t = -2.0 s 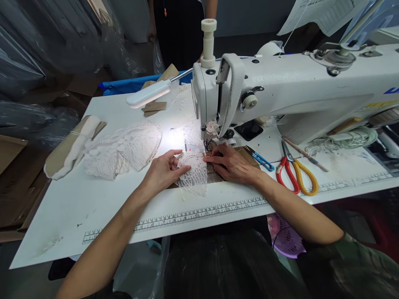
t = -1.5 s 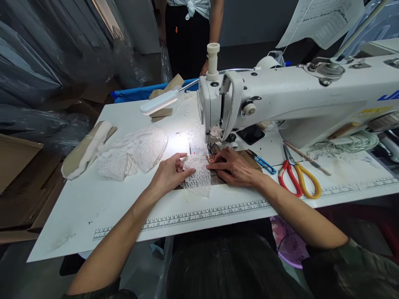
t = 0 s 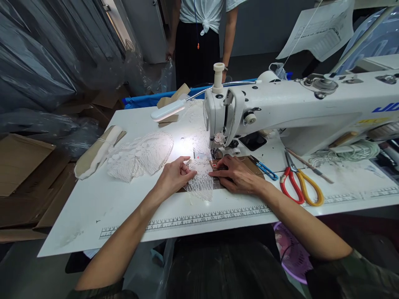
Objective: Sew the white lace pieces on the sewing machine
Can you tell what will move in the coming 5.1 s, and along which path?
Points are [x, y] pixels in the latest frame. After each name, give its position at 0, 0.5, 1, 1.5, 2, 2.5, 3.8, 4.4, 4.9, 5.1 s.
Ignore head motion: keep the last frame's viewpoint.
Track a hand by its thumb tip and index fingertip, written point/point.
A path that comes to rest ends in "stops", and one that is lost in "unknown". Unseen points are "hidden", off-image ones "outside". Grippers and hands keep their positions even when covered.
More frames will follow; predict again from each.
white lace piece: [200, 179] [205, 183] [206, 183] [211, 177] [210, 177] [210, 176] [212, 171] [203, 165] [208, 161] [210, 162]
left hand: [198, 172]/[193, 160] [205, 175]/[208, 171] [207, 176]/[210, 167] [212, 172]/[214, 162] [211, 171]/[212, 160] [212, 171]/[213, 160] [212, 164]/[213, 157] [206, 146]/[203, 142] [213, 177]/[212, 176] [213, 174]/[212, 175]
right hand: [220, 180]/[209, 178] [220, 180]/[209, 177] [219, 180]/[209, 176] [221, 175]/[212, 172] [221, 174]/[212, 170] [221, 174]/[212, 171] [221, 168]/[213, 162] [223, 169]/[214, 162] [230, 162]/[221, 158] [222, 176]/[216, 166]

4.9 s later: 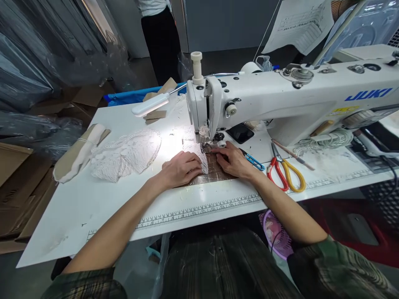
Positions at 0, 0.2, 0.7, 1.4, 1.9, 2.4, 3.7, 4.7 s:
white lace piece: [197, 156] [198, 157] [198, 156] [192, 152] [195, 153] [198, 154] [195, 155] [189, 145]
left hand: [202, 171]/[201, 171] [201, 168]/[202, 170] [202, 171]/[205, 170] [198, 166]/[197, 168] [200, 170]/[200, 167] [200, 167]/[201, 167] [203, 176]/[201, 173] [202, 171]/[203, 160]
right hand: [219, 156]/[210, 153] [211, 170]/[205, 161] [209, 170]/[205, 170] [205, 169]/[206, 166] [212, 161]/[209, 161] [217, 154]/[210, 154] [212, 166]/[204, 162] [212, 163]/[204, 157]

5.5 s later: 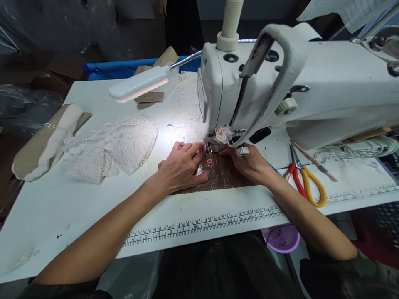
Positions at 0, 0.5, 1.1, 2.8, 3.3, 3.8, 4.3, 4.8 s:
white lace piece: [192, 139] [191, 135] [187, 135] [189, 128] [189, 128] [189, 128] [189, 128] hidden
white lace piece: hidden hidden hidden [98, 160] [152, 174] [213, 203] [222, 172] [191, 184]
left hand: [209, 171]/[206, 152] [207, 170]/[206, 148] [209, 168]/[204, 137] [73, 151]/[80, 149] [160, 195]/[161, 191] [196, 192]/[187, 177] [200, 187]/[206, 176] [194, 183]/[185, 157]
right hand: [225, 149]/[222, 158] [227, 155]/[221, 154] [224, 162]/[220, 150] unknown

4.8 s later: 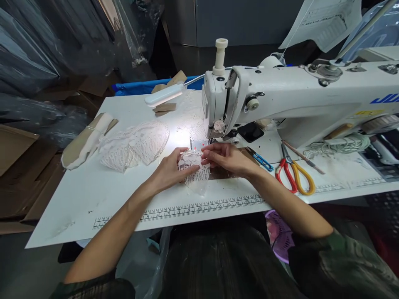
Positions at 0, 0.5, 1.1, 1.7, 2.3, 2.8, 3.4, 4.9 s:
white lace piece: [195, 170] [195, 169] [197, 168] [196, 167] [196, 167] [197, 166] [196, 166] [203, 169]
left hand: [198, 168]/[191, 151] [192, 167]/[186, 152] [198, 164]/[187, 150] [197, 164]/[185, 151] [197, 162]/[185, 151] [196, 166]/[184, 150] [197, 165]/[185, 148] [206, 163]/[209, 156]
right hand: [203, 155]/[203, 156] [212, 162]/[204, 158] [216, 164]/[207, 162] [216, 164]/[207, 161] [212, 158]/[204, 153] [219, 156]/[208, 150] [220, 163]/[210, 161] [216, 168]/[207, 165]

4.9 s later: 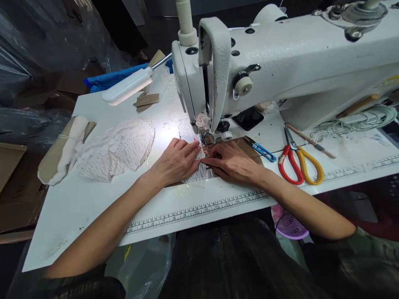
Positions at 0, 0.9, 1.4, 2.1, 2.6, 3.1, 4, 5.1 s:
white lace piece: [197, 169] [199, 166] [199, 167] [202, 165] [203, 158] [198, 157] [198, 155] [196, 148]
left hand: [199, 162]/[202, 152] [200, 157]/[205, 147] [200, 156]/[204, 148] [201, 159]/[203, 151] [200, 149]/[200, 142] [196, 152]/[198, 146] [199, 159]/[199, 160] [204, 168]/[206, 168]
right hand: [211, 166]/[201, 163] [213, 163]/[201, 159] [214, 162]/[203, 160] [212, 158]/[203, 153] [211, 156]/[205, 150] [222, 151]/[212, 145] [213, 165]/[204, 162] [217, 154]/[205, 152]

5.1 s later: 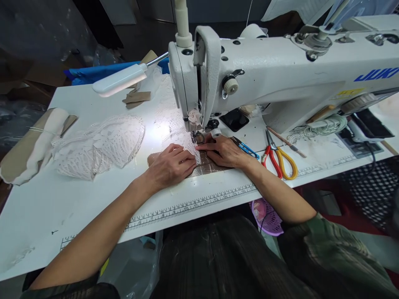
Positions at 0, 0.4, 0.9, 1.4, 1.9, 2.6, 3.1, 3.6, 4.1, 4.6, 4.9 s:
white lace piece: [186, 146] [183, 144] [181, 139] [176, 134] [173, 130] [172, 129] [167, 126] [158, 126] [167, 121] stops
white lace piece: hidden hidden hidden hidden hidden hidden hidden hidden [87, 163] [116, 148] [199, 219]
left hand: [194, 165]/[196, 165] [195, 168]/[197, 165] [193, 167]/[196, 157] [195, 164]/[195, 150] [196, 161]/[194, 145] [191, 157]/[194, 140] [193, 160]/[189, 130] [183, 154]/[181, 133] [70, 146]/[80, 145] [122, 162]/[133, 158] [201, 203]/[205, 181]
right hand: [207, 152]/[195, 150] [205, 157]/[196, 154] [203, 153]/[195, 147] [203, 154]/[195, 147] [207, 149]/[200, 146] [207, 141]/[205, 146] [208, 149]/[204, 144] [209, 151]/[205, 146] [208, 151]/[204, 147] [196, 164]/[192, 166] [178, 195]/[183, 196]

